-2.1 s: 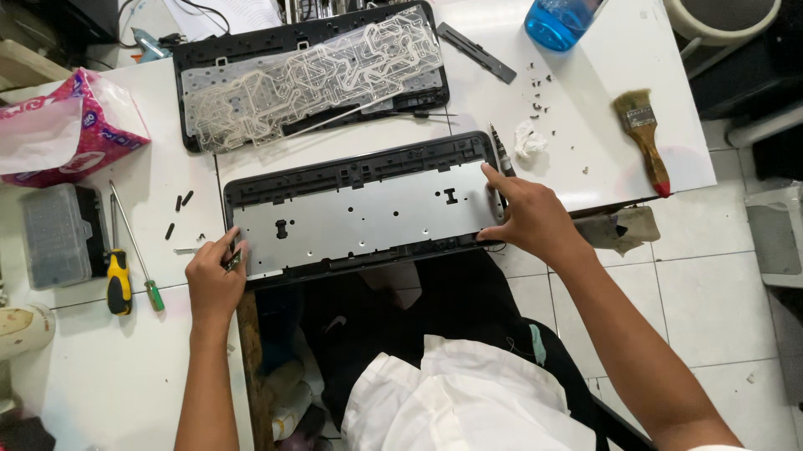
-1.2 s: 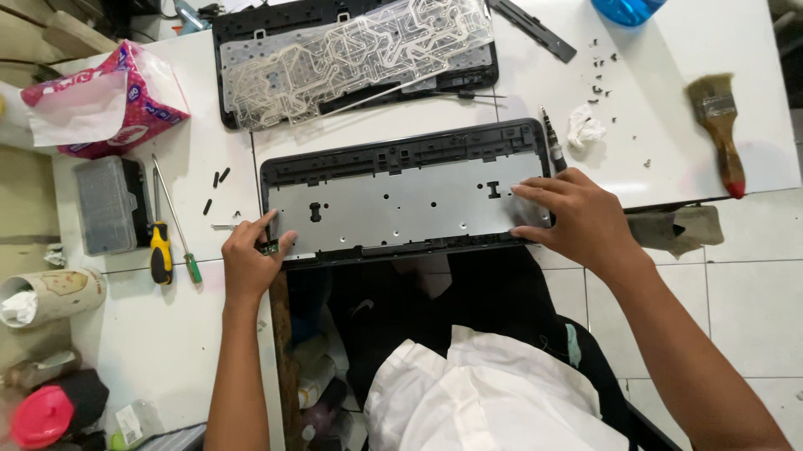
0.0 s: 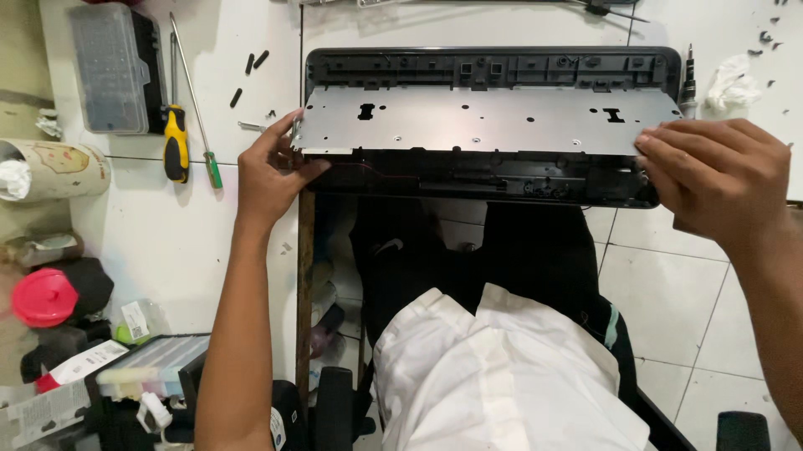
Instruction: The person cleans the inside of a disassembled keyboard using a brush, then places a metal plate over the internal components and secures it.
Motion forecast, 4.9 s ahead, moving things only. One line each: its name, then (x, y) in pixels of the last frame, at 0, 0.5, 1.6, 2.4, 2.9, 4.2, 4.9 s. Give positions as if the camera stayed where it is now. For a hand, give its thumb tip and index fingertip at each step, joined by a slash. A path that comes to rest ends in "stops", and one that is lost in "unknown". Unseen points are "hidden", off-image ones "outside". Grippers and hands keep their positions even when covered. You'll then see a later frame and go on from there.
silver metal keyboard plate: (489, 120) (489, 122) (491, 119) (491, 132) (491, 130) (492, 130) (474, 131)
small green circuit board: (297, 138) (294, 139) (308, 163) (339, 171) (315, 144) (309, 150) (316, 140)
left hand: (327, 163)/(302, 111) (304, 157)/(294, 130) (305, 178)/(298, 156) (331, 185)/(328, 162) (306, 163)/(306, 146) (307, 171)/(302, 148) (311, 164)/(304, 138)
right hand: (635, 153)/(635, 145) (629, 158)/(631, 151) (630, 159)/(632, 152) (604, 174)/(607, 174) (614, 174)/(612, 168) (606, 174)/(601, 172) (360, 195)/(343, 163)

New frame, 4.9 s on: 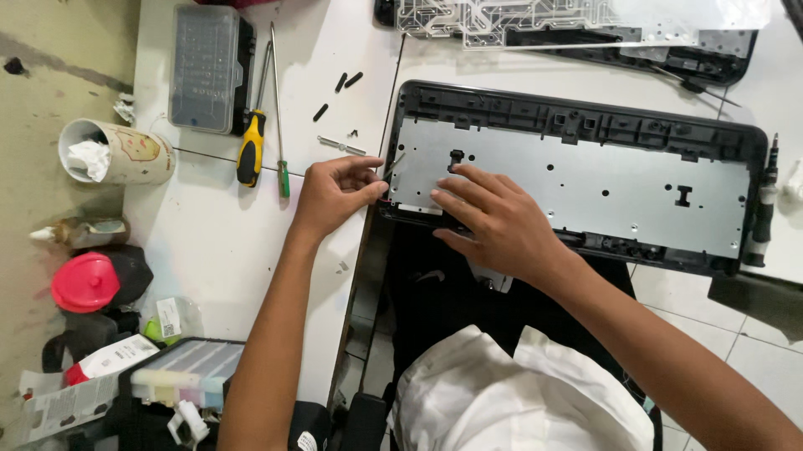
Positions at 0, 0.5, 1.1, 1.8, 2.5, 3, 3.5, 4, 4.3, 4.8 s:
silver metal keyboard plate: (571, 185) (552, 179) (552, 178) (553, 180) (559, 180) (564, 183) (568, 183) (584, 178) stops
small green circuit board: (394, 165) (396, 170) (398, 173) (398, 180) (406, 217) (392, 179) (397, 206) (402, 214) (423, 220) (428, 214)
left hand: (386, 188)/(382, 162) (385, 189)/(384, 163) (385, 191)/(386, 168) (387, 206)/(385, 170) (398, 228)/(402, 195) (383, 204)/(372, 172) (398, 228)/(389, 196) (396, 224)/(394, 204) (404, 226)/(408, 217) (412, 215)/(417, 213)
right hand: (437, 228)/(430, 196) (418, 212)/(413, 189) (420, 212)/(413, 200) (423, 213)/(417, 205) (431, 215)/(425, 192) (436, 211)/(428, 190) (434, 210)/(428, 183) (438, 202)/(430, 177) (439, 208)/(432, 182) (441, 202)/(438, 186)

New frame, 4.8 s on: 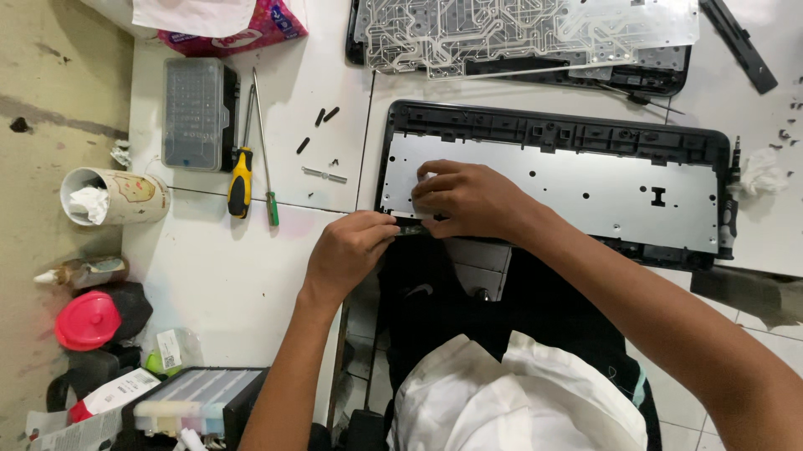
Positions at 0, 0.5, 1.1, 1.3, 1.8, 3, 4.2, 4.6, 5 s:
silver metal keyboard plate: (550, 188) (548, 192) (539, 195) stops
small green circuit board: (409, 231) (409, 231) (394, 250) (371, 228) (366, 209) (377, 208) (378, 208) (393, 229) (399, 237)
left hand: (394, 232)/(399, 231) (392, 237)/(397, 236) (379, 254)/(383, 246) (366, 246)/(361, 227) (365, 229)/(354, 207) (372, 227)/(360, 207) (373, 228)/(362, 209) (380, 241)/(374, 218) (387, 249)/(387, 221)
right hand: (420, 219)/(415, 204) (419, 228)/(413, 207) (410, 239)/(408, 217) (409, 238)/(408, 218) (411, 236)/(403, 221) (400, 231)/(397, 221) (402, 230)/(399, 225) (413, 219)/(402, 212) (413, 220)/(401, 215)

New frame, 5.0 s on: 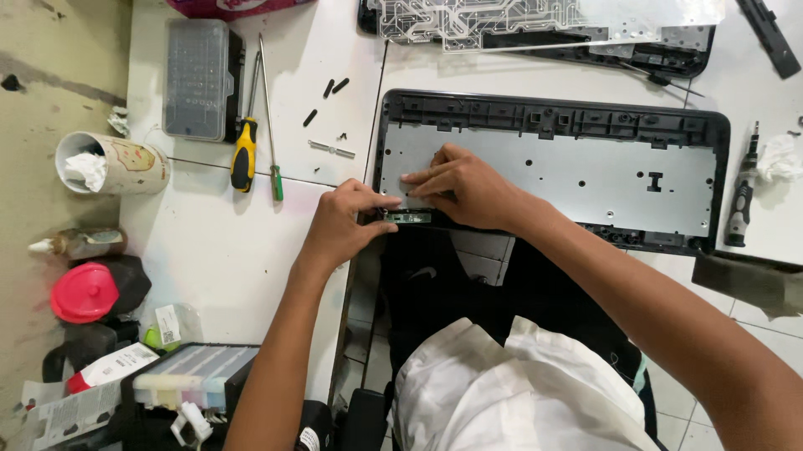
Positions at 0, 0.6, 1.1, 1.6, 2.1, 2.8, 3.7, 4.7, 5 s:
left hand: (395, 228)/(396, 200) (395, 227)/(390, 199) (390, 214)/(389, 204) (374, 215)/(379, 210) (382, 216)/(381, 209) (374, 211)/(382, 203) (382, 216)/(381, 209) stops
right hand: (423, 199)/(410, 194) (421, 217)/(420, 209) (421, 215)/(423, 209) (413, 230)/(422, 216) (419, 224)/(423, 211) (423, 203)/(416, 198) (424, 217)/(418, 203) (420, 213)/(422, 199) (419, 219)/(421, 206)

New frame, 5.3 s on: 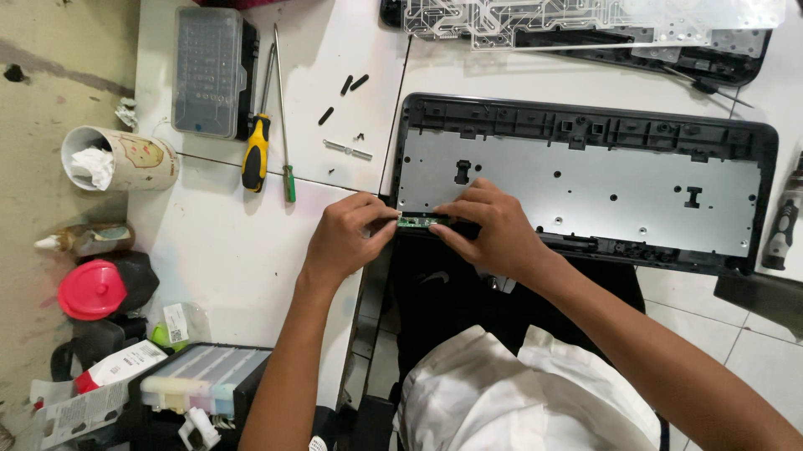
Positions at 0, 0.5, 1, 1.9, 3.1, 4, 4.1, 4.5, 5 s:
silver metal keyboard plate: (577, 190) (578, 188) (583, 186) (596, 180) (597, 181) (594, 187) (593, 188) (583, 191) (580, 189)
small green circuit board: (419, 223) (413, 194) (391, 177) (445, 222) (435, 215) (446, 237) (445, 238) (442, 245) (444, 249)
left hand: (399, 220)/(398, 215) (396, 208)/(391, 202) (389, 199)/(384, 196) (421, 219)/(416, 226) (434, 222)/(423, 218) (430, 239)/(424, 232) (431, 238)/(426, 232) (425, 243)/(426, 237) (427, 249)/(431, 242)
right hand: (434, 226)/(436, 212) (440, 224)/(433, 194) (448, 213)/(437, 193) (450, 199)/(438, 180) (443, 206)/(440, 187) (444, 219)/(442, 199) stops

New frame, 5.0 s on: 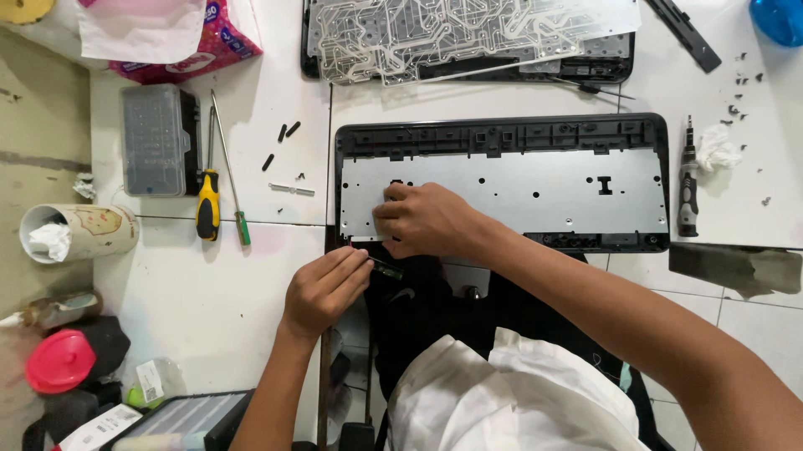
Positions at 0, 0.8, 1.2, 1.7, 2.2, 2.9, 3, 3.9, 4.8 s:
small green circuit board: (386, 268) (378, 246) (344, 226) (370, 232) (376, 237) (365, 244) stops
left hand: (372, 271)/(373, 264) (369, 250)/(363, 227) (347, 246)/(329, 203) (364, 246)/(354, 205) (361, 252)/(359, 213) (346, 244)/(349, 228) (344, 244)/(347, 226) (344, 245)/(340, 214) (346, 220)/(335, 187)
right hand: (384, 243)/(385, 228) (390, 241)/(388, 228) (388, 231)/(386, 229) (388, 230)/(380, 215) (384, 244)/(378, 228) (374, 249)/(373, 235) stops

